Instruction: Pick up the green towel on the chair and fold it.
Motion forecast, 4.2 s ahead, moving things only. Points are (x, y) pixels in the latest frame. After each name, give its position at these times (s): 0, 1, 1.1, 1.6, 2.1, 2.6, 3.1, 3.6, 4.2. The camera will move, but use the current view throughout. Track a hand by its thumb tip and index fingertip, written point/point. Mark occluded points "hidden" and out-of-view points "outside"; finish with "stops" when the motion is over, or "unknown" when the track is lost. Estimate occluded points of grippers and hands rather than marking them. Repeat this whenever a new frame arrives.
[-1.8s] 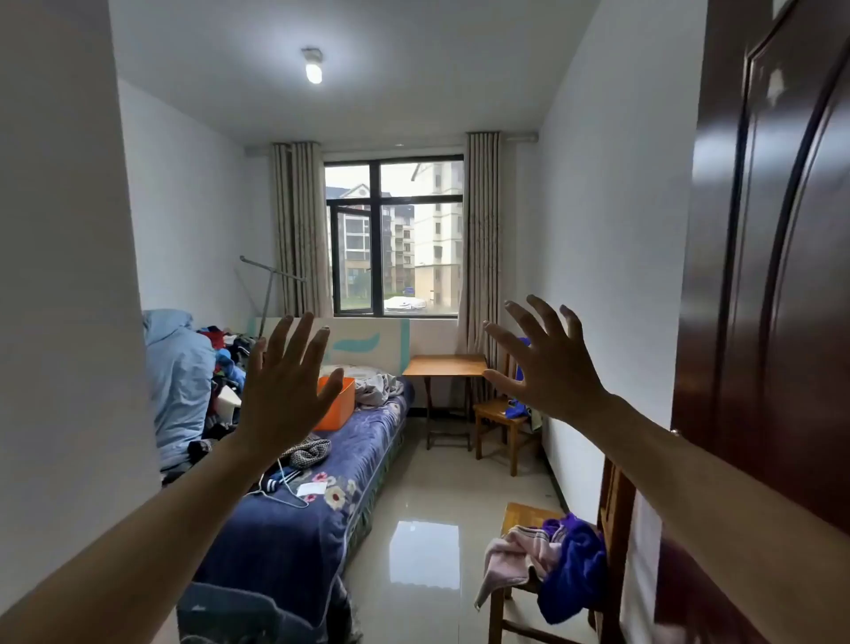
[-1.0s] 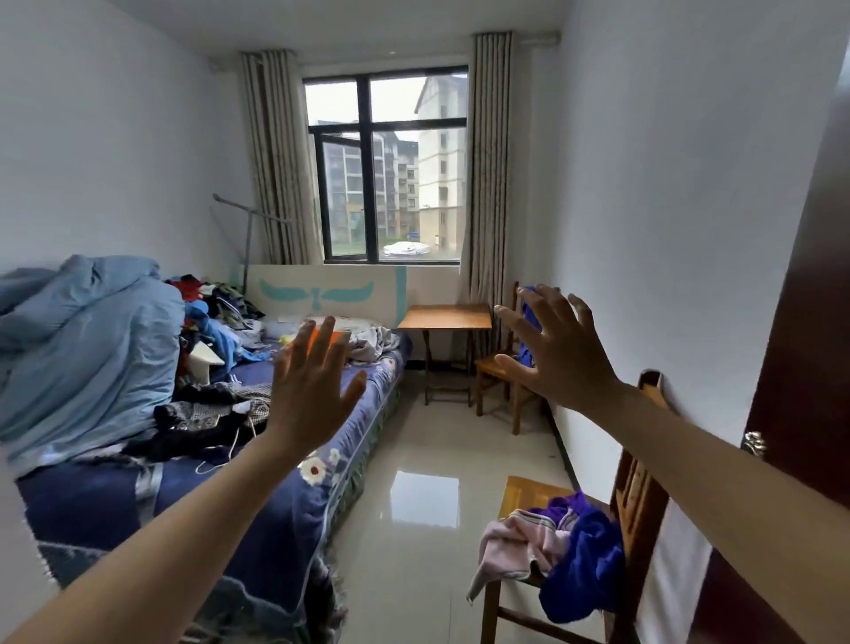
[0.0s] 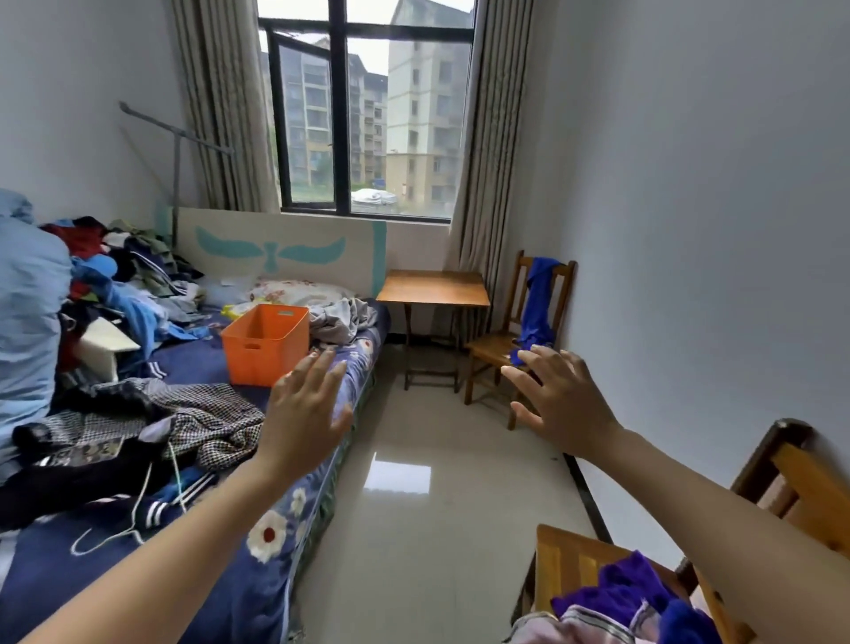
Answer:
left hand: (349, 404)/(342, 371) (402, 308)/(397, 302) (407, 304)/(403, 300) (470, 293)/(468, 284) (489, 293)/(488, 289) (503, 294)/(501, 292) (522, 307)/(519, 306) (527, 321)/(525, 322) (532, 350)/(533, 353)
right hand: (514, 402)/(509, 365) (487, 330)/(485, 310) (489, 323)/(487, 303) (529, 318)/(529, 302) (536, 306)/(539, 304) (543, 302)/(545, 300) (558, 312)/(559, 311) (554, 330)/(554, 331) (544, 353)/(549, 351)

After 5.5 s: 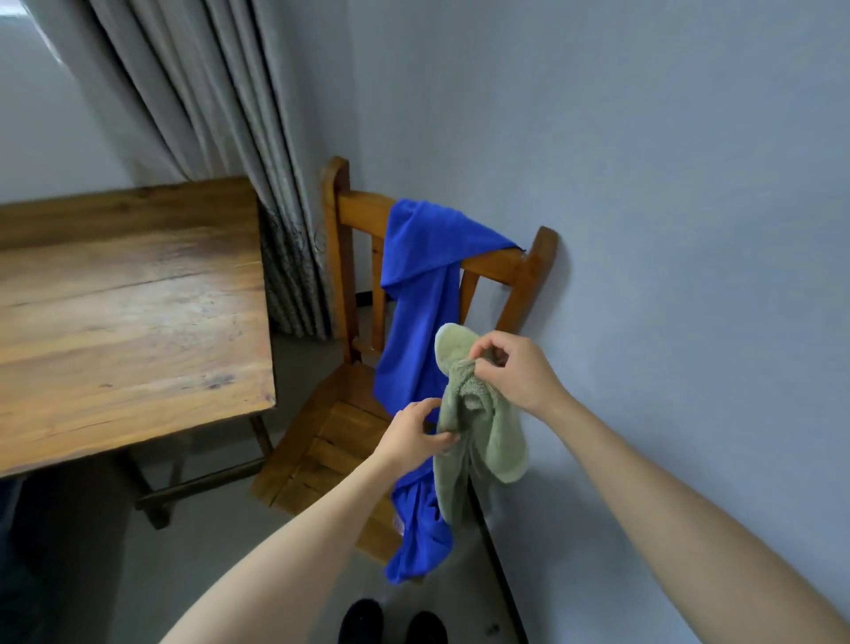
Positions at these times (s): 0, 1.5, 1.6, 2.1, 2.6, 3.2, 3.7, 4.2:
green towel: (475, 414) (334, 391) (354, 393) (329, 443) (328, 392) (301, 357) (288, 300) (345, 433)
left hand: (458, 434)/(448, 404) (150, 322)/(133, 308) (217, 358)/(212, 325) (309, 279)/(314, 272) (293, 228)/(304, 236) outside/(14, 137) outside (8, 424)/(21, 446)
right hand: (475, 365)/(469, 362) (462, 248)/(468, 237) (391, 237)/(395, 223) (351, 276)/(332, 229) (343, 389)/(321, 357) (472, 264)/(466, 250) (527, 36)/(513, 32) (537, 342)/(520, 314)

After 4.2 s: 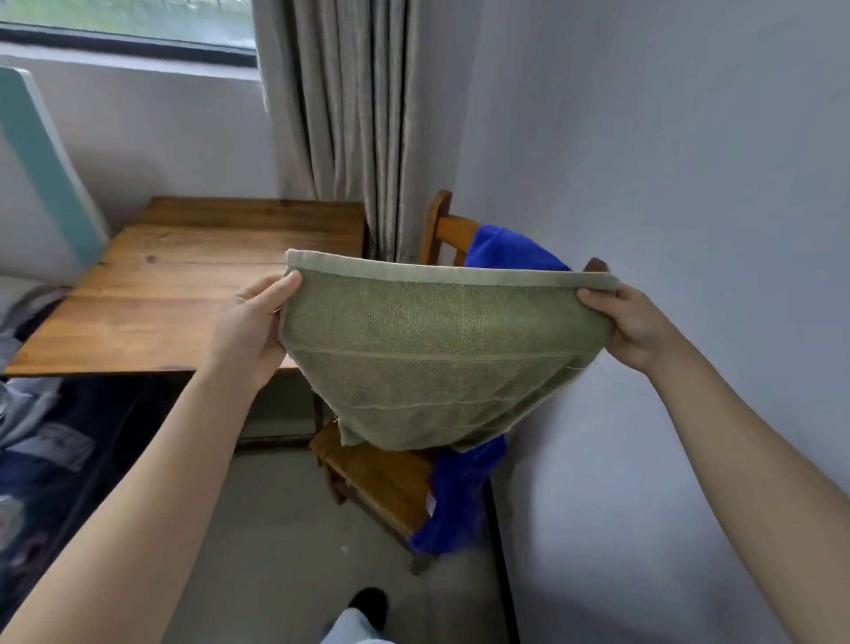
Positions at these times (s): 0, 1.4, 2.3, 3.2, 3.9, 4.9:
green towel: (438, 348) (414, 470) (411, 490) (412, 488) (411, 460) (393, 359)
left hand: (298, 273)/(314, 277) (335, 435)/(333, 439) (341, 450)/(343, 452) (342, 450)/(338, 453) (316, 453)/(324, 434) (285, 330)/(296, 321)
right hand: (575, 287)/(567, 282) (463, 426)/(462, 434) (437, 449)/(439, 452) (446, 441)/(453, 455) (491, 433)/(486, 409) (501, 320)/(498, 319)

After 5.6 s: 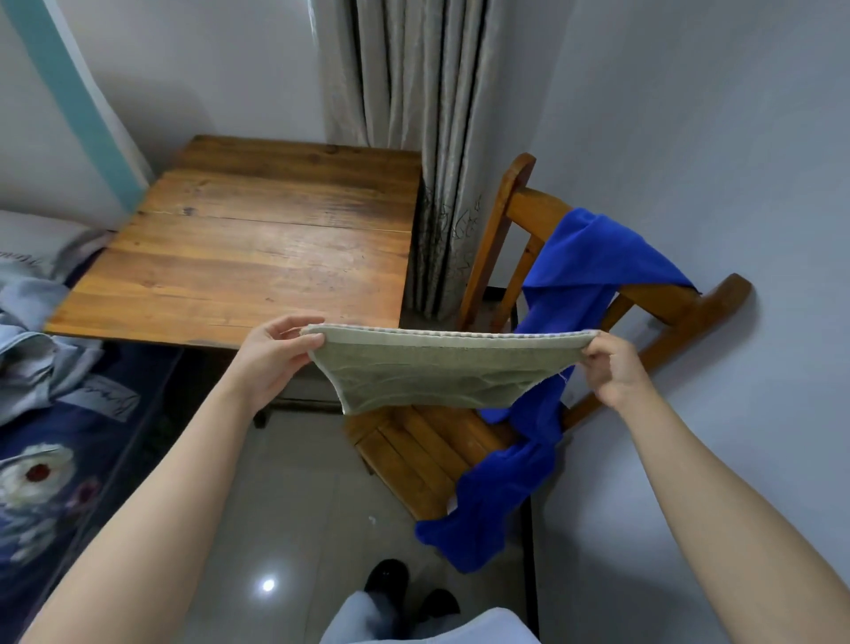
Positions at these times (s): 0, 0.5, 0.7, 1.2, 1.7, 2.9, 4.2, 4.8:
green towel: (445, 368) (446, 492) (448, 499) (443, 498) (442, 498) (436, 490) (447, 445) (435, 435)
left hand: (322, 339)/(325, 322) (339, 508)/(345, 498) (340, 529)/(347, 517) (344, 529)/(345, 521) (352, 495)/(352, 491) (360, 473)/(357, 468) (393, 451)/(397, 438) (386, 429)/(396, 434)
right hand: (580, 350)/(575, 340) (551, 510)/(544, 495) (552, 521)/(543, 505) (550, 508)/(543, 497) (509, 461)/(504, 456) (504, 468)/(505, 463) (461, 456)/(472, 453) (417, 425)/(423, 418)

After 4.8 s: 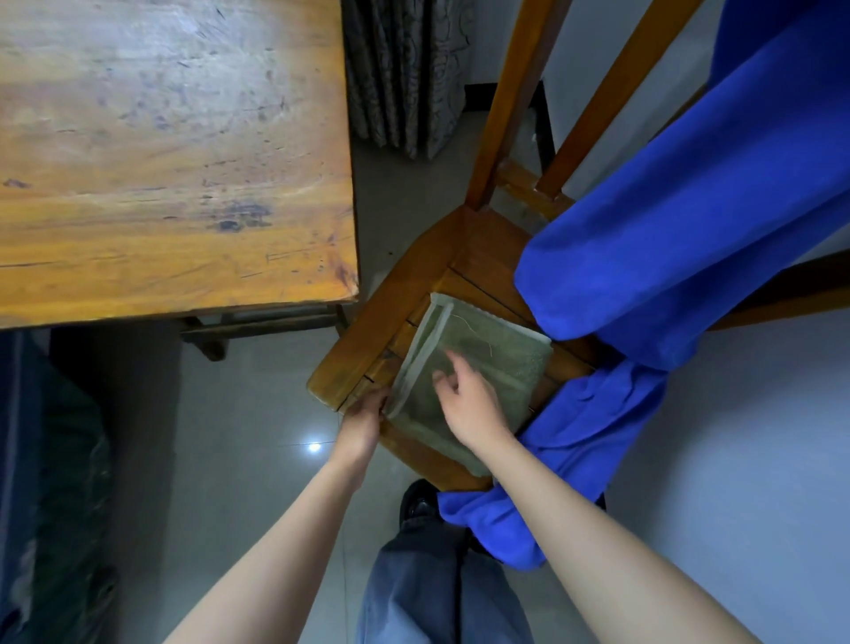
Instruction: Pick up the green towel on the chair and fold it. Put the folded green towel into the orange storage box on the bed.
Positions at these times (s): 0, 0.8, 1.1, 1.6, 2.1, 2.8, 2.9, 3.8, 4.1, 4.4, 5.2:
green towel: (467, 378) (469, 379) (475, 373) (475, 374) (517, 407) hidden hidden hidden hidden hidden hidden
left hand: (381, 382)/(400, 383) (437, 386)/(415, 357) (448, 432)/(441, 386) (412, 429)/(439, 397) (448, 440)/(471, 405) unknown
right hand: (434, 372)/(442, 348) (461, 370)/(478, 329) (480, 426)/(491, 389) (490, 437)/(478, 424) (565, 433)/(548, 428) unknown

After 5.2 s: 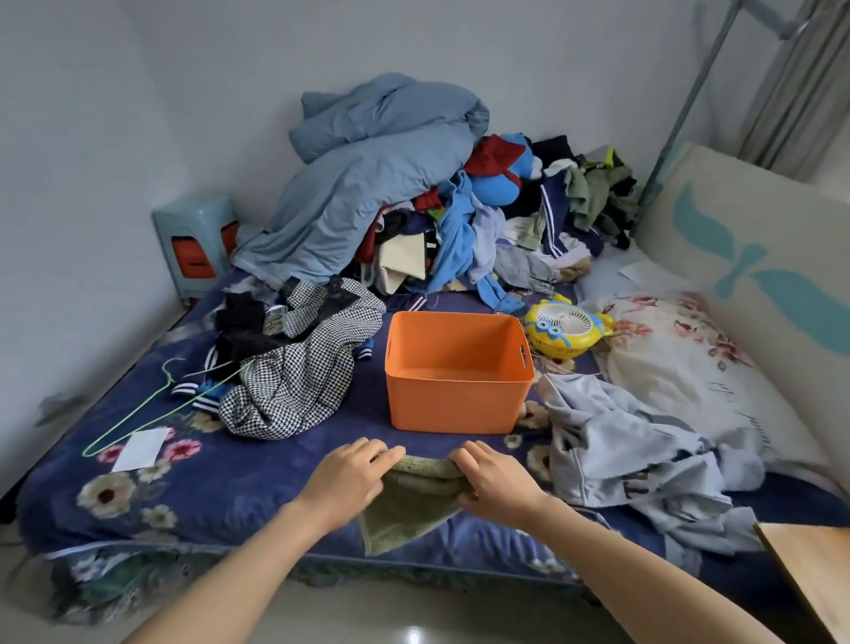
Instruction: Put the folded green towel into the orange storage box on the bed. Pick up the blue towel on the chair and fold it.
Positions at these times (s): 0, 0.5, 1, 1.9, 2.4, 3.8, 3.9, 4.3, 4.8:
green towel: (413, 497) (401, 358) (442, 304) (443, 332) (421, 374) (422, 333) stops
left hand: (366, 499)/(399, 454) (374, 386)/(394, 353) (414, 327)/(433, 305) (422, 332)/(434, 334) (406, 392)/(417, 391) (422, 207)/(419, 200) (432, 185)/(426, 183) (458, 159)/(453, 156) (475, 203)/(475, 200)
right hand: (460, 496)/(455, 470) (436, 376)/(436, 362) (468, 321)/(465, 316) (461, 356)/(463, 345) (446, 392)/(434, 389) (490, 208)/(492, 183) (496, 189)/(500, 162) (533, 175)/(538, 148) (557, 257)/(570, 228)

